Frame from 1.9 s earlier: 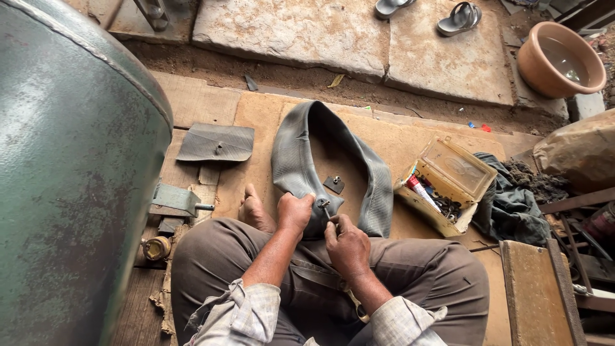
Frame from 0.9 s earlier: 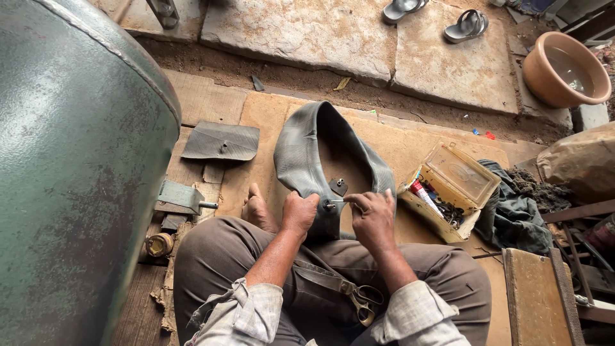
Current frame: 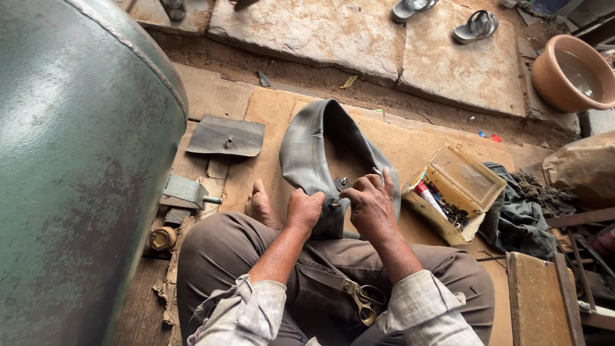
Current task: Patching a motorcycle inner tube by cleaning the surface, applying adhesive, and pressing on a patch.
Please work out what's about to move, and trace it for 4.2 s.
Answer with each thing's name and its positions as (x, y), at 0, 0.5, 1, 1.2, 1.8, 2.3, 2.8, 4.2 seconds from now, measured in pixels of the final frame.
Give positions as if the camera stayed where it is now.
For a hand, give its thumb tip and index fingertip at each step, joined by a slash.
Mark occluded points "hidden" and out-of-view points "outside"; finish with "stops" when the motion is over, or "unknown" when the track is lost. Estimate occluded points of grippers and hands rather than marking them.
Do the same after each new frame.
thin metal rod tool with hooked end: (360, 185) (363, 186) (364, 195) (365, 201) (362, 207) (360, 204) (361, 205) (341, 227)
right hand: (353, 200)/(339, 197) (353, 199)/(342, 197) (354, 205)/(345, 202) (355, 211)/(346, 207) (354, 211)/(346, 208) (355, 208)/(347, 205) (361, 208)/(359, 205) (339, 230)/(342, 228)

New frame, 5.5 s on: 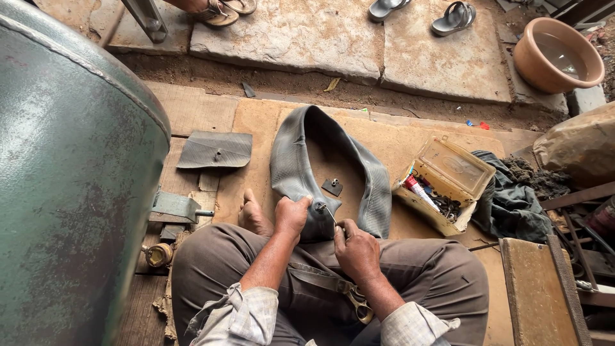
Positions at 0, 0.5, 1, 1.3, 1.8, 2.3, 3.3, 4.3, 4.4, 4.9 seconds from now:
grey rubber inner tube: (293, 171) (293, 170) (293, 169) (292, 172) (293, 171) (293, 166) (299, 159) stops
thin metal rod tool with hooked end: (336, 225) (349, 225) (369, 208) (361, 204) (360, 202) (358, 180) (351, 174) stops
left hand: (310, 198)/(301, 203) (309, 198)/(302, 203) (295, 187)/(285, 200) (311, 196)/(309, 204) (310, 196)/(312, 197) (314, 194)/(313, 204) (321, 190)/(319, 209) (320, 190)/(316, 210) (319, 190)/(317, 208) (316, 190)/(320, 198)
right hand: (336, 229)/(338, 226) (346, 220)/(346, 214) (372, 210)/(365, 200) (364, 206)/(358, 202) (361, 201)/(356, 195) (357, 181)/(357, 176) (346, 182)/(342, 174) (349, 180)/(345, 175) stops

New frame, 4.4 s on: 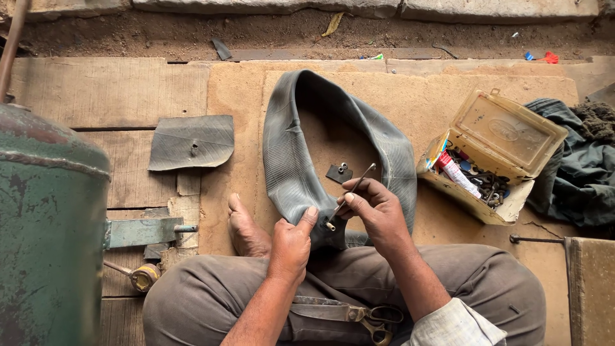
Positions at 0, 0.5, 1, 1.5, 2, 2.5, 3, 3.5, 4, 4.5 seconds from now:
thin metal rod tool with hooked end: (352, 189) (355, 189) (356, 190) (357, 189) (359, 191) (356, 193) (357, 190) (356, 190) (352, 190) (352, 206)
left hand: (313, 207)/(312, 230) (310, 206)/(316, 215) (309, 205)/(310, 220) (314, 205)/(318, 211) (315, 206)/(319, 211) (316, 206)/(320, 212) (317, 205)/(321, 210) (317, 206)/(321, 210) (312, 204)/(315, 209) (307, 203)/(306, 209)
right hand: (349, 196)/(345, 187) (349, 195)/(346, 188) (351, 196)/(347, 190) (353, 193)/(349, 187) (357, 192)/(352, 187) (355, 191)/(351, 186) (354, 192)/(351, 186) (355, 191)/(352, 186) (346, 197)/(342, 190) (353, 212)/(345, 208)

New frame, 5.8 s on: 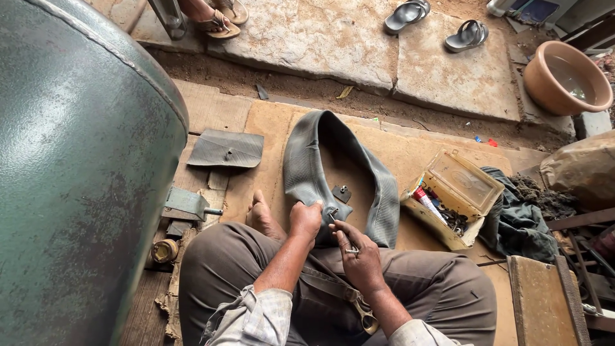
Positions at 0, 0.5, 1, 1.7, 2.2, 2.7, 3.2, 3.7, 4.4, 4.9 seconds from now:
thin metal rod tool with hooked end: (341, 235) (344, 235) (342, 234) (343, 236) (345, 236) (345, 233) (348, 234) (350, 234) (346, 236) (358, 230)
right hand: (336, 234)/(336, 221) (341, 232)/(338, 223) (338, 232)/(337, 222) (339, 232)/(337, 222) (339, 233)/(336, 222) (341, 232)/(337, 221) (343, 231)/(340, 222) (345, 232)/(342, 223) (343, 233)/(339, 225) (360, 227)/(348, 220)

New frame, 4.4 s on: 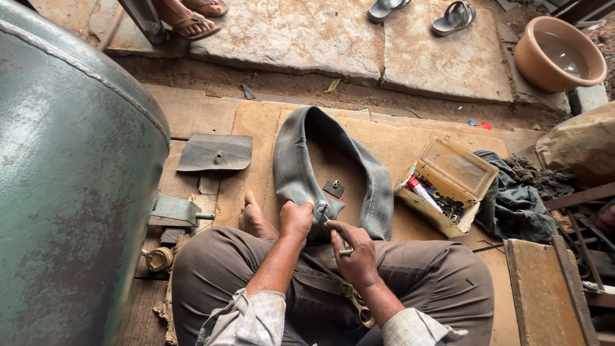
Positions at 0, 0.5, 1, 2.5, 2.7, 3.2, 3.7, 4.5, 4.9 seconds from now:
thin metal rod tool with hooked end: (337, 234) (349, 227) (339, 236) (342, 229) (342, 229) (337, 229) (338, 229) stops
left hand: (311, 202)/(308, 211) (311, 203)/(309, 211) (316, 196)/(315, 203) (321, 203)/(320, 210) stops
right hand: (333, 231)/(330, 223) (351, 223)/(340, 217) (322, 254)/(329, 225) (337, 229)/(338, 224) stops

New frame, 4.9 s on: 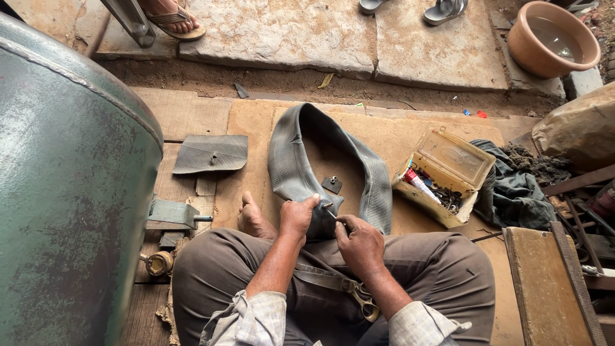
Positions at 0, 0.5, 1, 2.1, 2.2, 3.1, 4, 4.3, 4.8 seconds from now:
grey rubber inner tube: (291, 169) (292, 169) (293, 170) (295, 164) (296, 162) (299, 154) (295, 159) (297, 153) (296, 159)
thin metal rod tool with hooked end: (339, 222) (338, 222) (339, 221) (353, 199) (353, 199) (366, 198) (386, 184) (379, 192) (355, 207)
left hand: (317, 196)/(317, 202) (314, 195)/(317, 201) (314, 197)/(317, 203) (315, 191)/(320, 200) (315, 190)/(319, 201) (314, 184)/(320, 195) (312, 190)/(312, 202) (313, 183)/(319, 190) (309, 189)/(306, 206)
right hand: (337, 225)/(337, 219) (336, 224)/(336, 218) (337, 223)/(337, 218) (354, 203)/(351, 196) (353, 202)/(350, 195) (370, 196)/(362, 190) (391, 182)/(374, 184) (378, 190)/(365, 191) (345, 206)/(337, 205)

